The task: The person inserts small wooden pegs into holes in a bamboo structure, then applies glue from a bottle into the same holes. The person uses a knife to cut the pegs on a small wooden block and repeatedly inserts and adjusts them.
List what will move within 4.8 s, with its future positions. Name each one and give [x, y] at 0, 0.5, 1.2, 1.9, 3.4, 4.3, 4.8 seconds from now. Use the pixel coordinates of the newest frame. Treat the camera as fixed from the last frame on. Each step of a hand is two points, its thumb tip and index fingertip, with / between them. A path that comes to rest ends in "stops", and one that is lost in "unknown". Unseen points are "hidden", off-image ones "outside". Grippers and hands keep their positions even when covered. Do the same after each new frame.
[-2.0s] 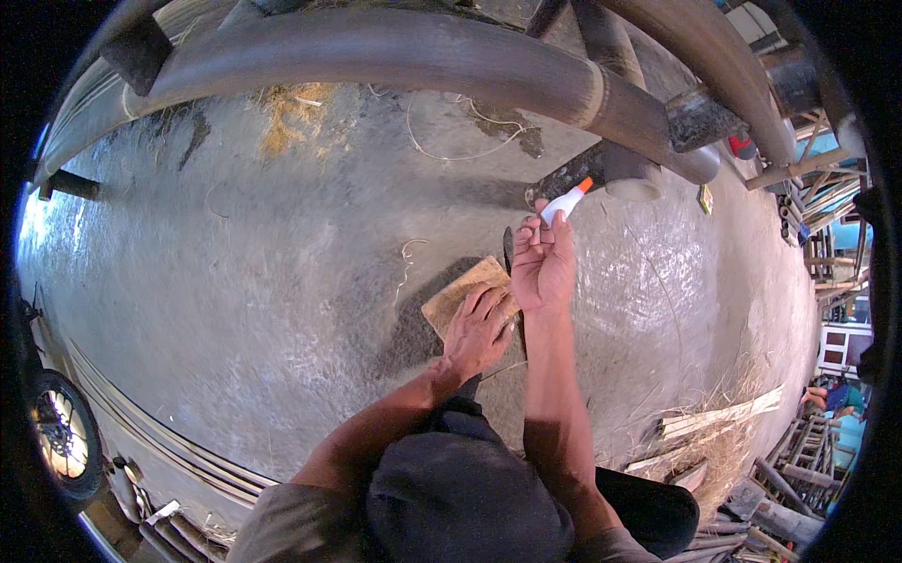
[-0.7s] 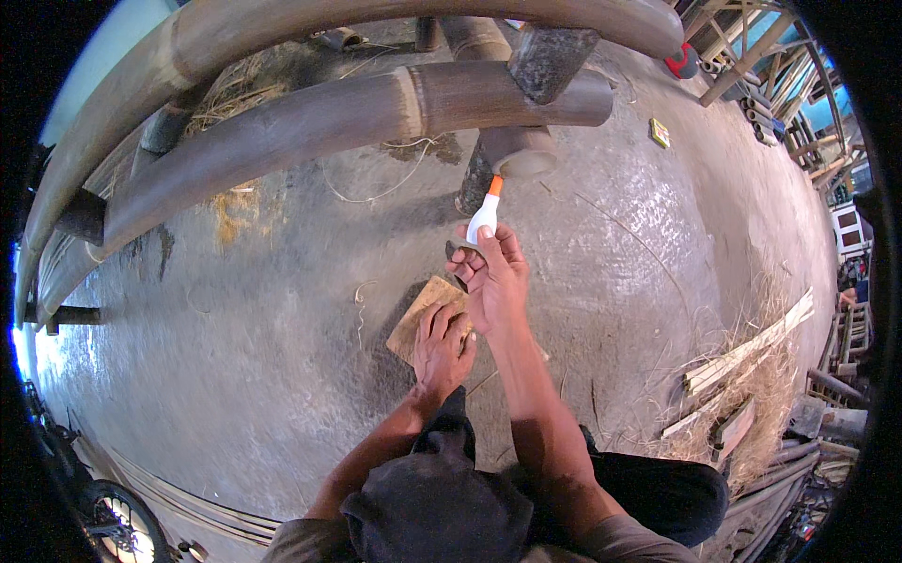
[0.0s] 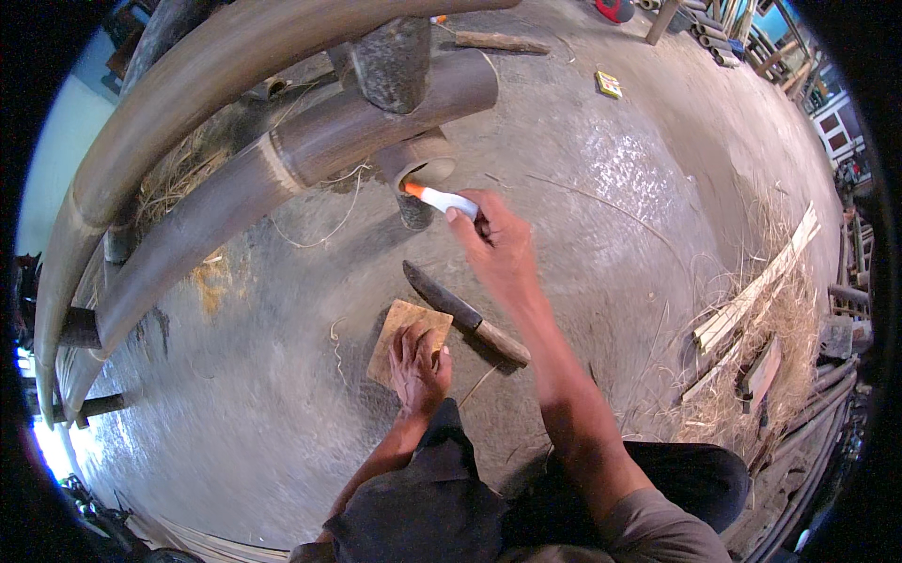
white glue bottle with orange nozzle: [443, 201] [445, 186] [453, 179] [451, 180] [493, 217] [522, 264] [533, 270]
left hand: [441, 351]/[432, 332] [439, 350]/[432, 330] [438, 350]/[431, 330] [438, 350]/[430, 331] [438, 353]/[428, 332] [287, 313]/[281, 307] [222, 294]/[214, 291]
right hand: [455, 215]/[460, 203] [445, 200]/[447, 184] [437, 188]/[444, 181] [435, 186]/[439, 181] [489, 229]/[483, 220] [526, 272]/[530, 264] [539, 280]/[545, 272]

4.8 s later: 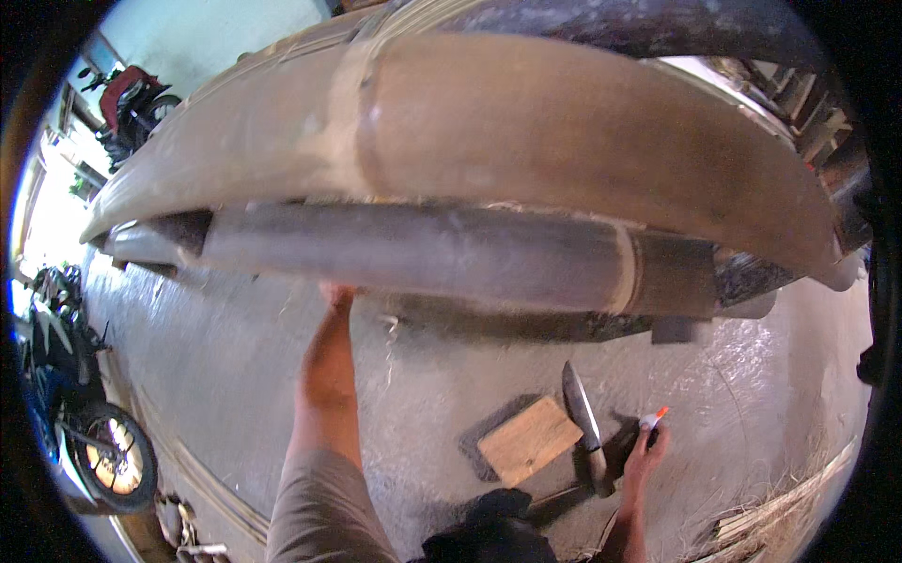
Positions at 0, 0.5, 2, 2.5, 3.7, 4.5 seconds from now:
white glue bottle with orange nozzle: [653, 419] [641, 422] [660, 439] stops
left hand: [351, 261]/[342, 252] [363, 274]/[362, 271] [584, 408]/[578, 412] [585, 396]/[591, 399] [527, 409]/[532, 404] [528, 411]/[533, 405]
right hand: [646, 426]/[654, 421] [635, 427]/[645, 425] [586, 431]/[600, 415] [598, 418]/[611, 407] [628, 352]/[636, 319] [615, 368]/[634, 331]

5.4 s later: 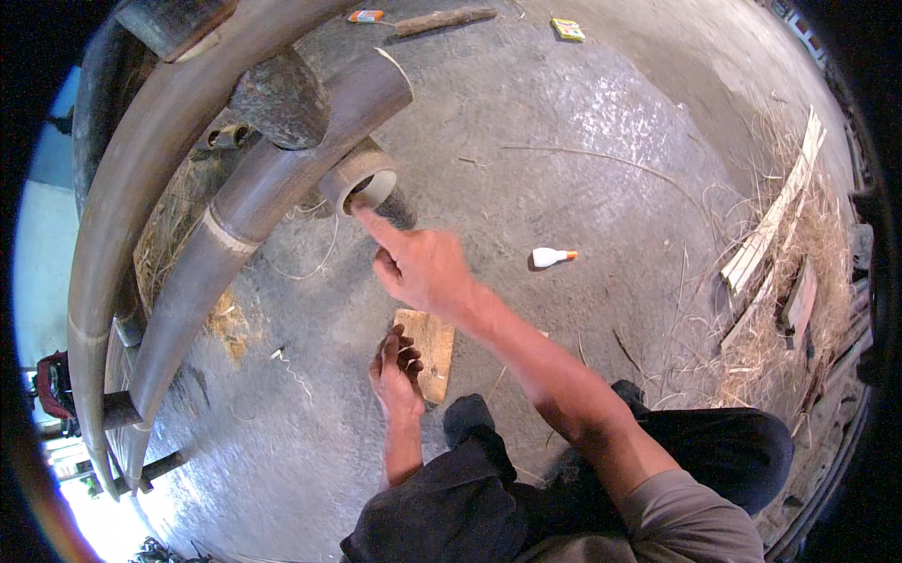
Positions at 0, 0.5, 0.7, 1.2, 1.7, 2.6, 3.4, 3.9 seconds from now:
left hand: [392, 336]/[401, 328] [396, 335]/[404, 326] [399, 332]/[407, 325] [403, 330]/[412, 328] [408, 333]/[420, 341] [401, 341]/[410, 344] [405, 335]/[419, 336] [390, 325]/[404, 319]
right hand: [384, 257]/[364, 204] [383, 252]/[362, 205] [379, 253]/[356, 208] [371, 259]/[351, 209] [375, 268]/[358, 213] [390, 269]/[372, 207] [375, 224]/[362, 230] [387, 218]/[427, 161]

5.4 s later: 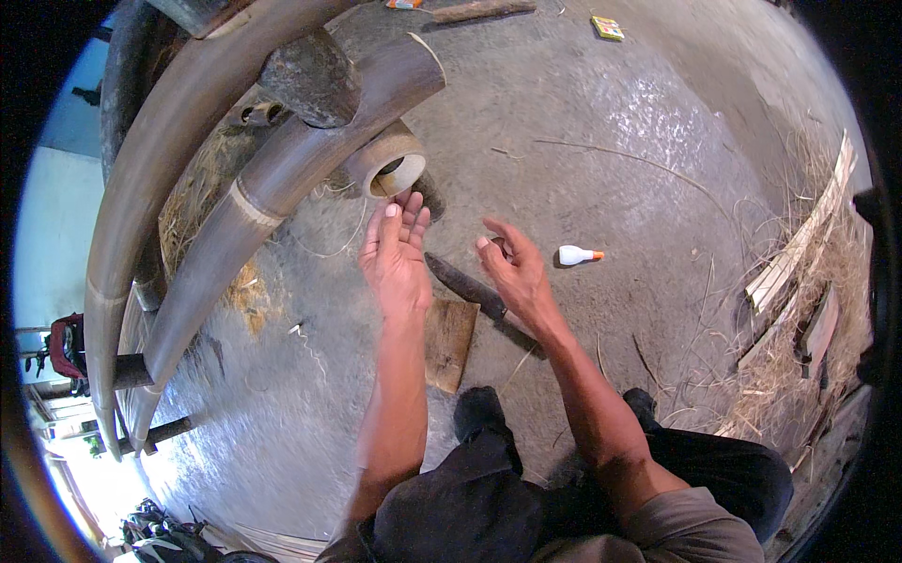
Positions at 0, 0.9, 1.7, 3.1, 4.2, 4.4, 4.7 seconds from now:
white glue bottle with orange nozzle: [578, 255] [578, 255] [578, 255] [564, 243] [415, 170] stops
left hand: [387, 206]/[394, 192] [391, 209]/[399, 190] [361, 211]/[390, 187] [474, 313]/[451, 289] [93, 232]/[97, 207] stops
right hand: [481, 242]/[486, 226] [496, 255]/[498, 242] [547, 259]/[543, 266] [554, 251]/[566, 254] [424, 180]/[429, 176] [417, 175]/[434, 180] [419, 173]/[434, 179]

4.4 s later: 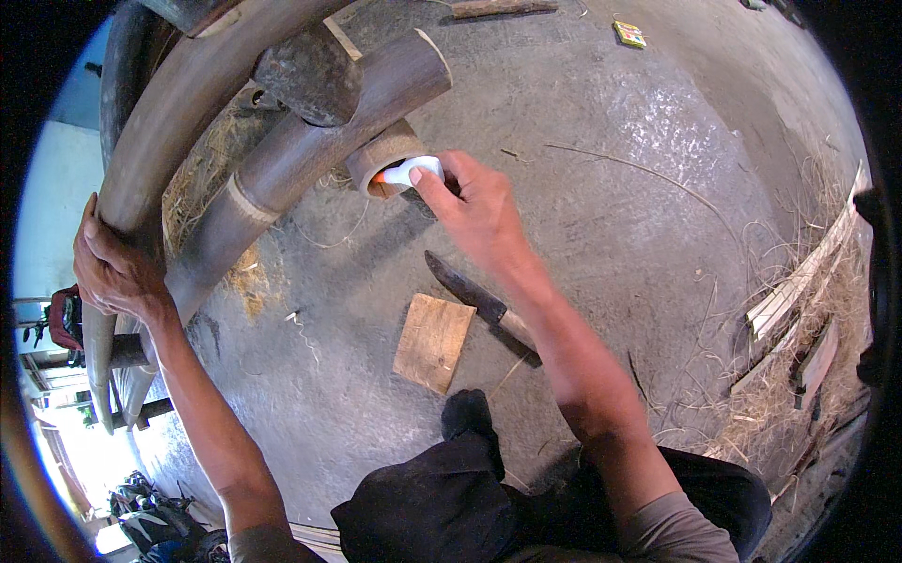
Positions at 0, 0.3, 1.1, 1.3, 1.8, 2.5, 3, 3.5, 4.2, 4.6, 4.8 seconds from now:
white glue bottle with orange nozzle: [409, 172] [412, 175] [407, 173] [406, 172] [417, 182] [415, 178] [412, 173] [429, 185] [417, 176] stops
right hand: [419, 176]/[436, 181] [421, 175]/[436, 181] [413, 173]/[433, 176] [415, 180]/[435, 179] [424, 186]/[440, 186] [427, 183]/[441, 186] [422, 180]/[442, 187] [446, 184]/[439, 191] [434, 173]/[429, 179] [432, 180]/[427, 180] [431, 182]/[431, 179]

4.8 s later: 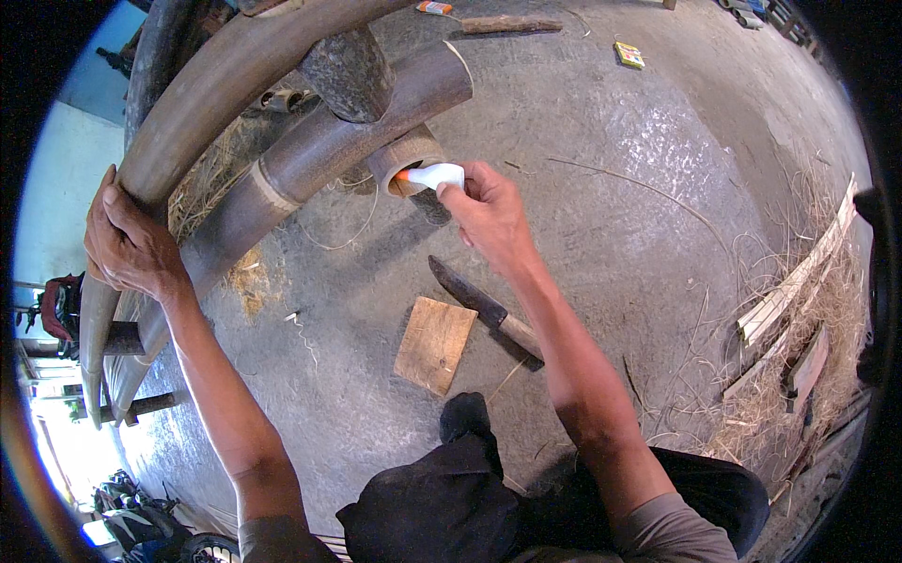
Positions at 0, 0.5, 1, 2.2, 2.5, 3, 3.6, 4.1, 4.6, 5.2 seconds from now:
white glue bottle with orange nozzle: [433, 176] [432, 181] [432, 183] [431, 178] [433, 180] [449, 189] [591, 229] [595, 239] [589, 241] [583, 239]
left hand: [109, 189]/[115, 167] [113, 186]/[116, 168] [109, 189]/[113, 169] [109, 190]/[113, 169] [109, 190]/[112, 170] [109, 194]/[111, 173] [130, 225]/[103, 208] [325, 195]/[383, 186] [341, 190]/[377, 181] [347, 186]/[389, 177]
right hand: [443, 185]/[442, 184] [444, 179]/[441, 194] [446, 180]/[446, 204] [442, 174]/[461, 189] [443, 176]/[461, 188] [464, 190]/[468, 202] [610, 234]/[586, 233] [615, 242]/[593, 245] [609, 244]/[588, 244] [604, 241]/[581, 242]

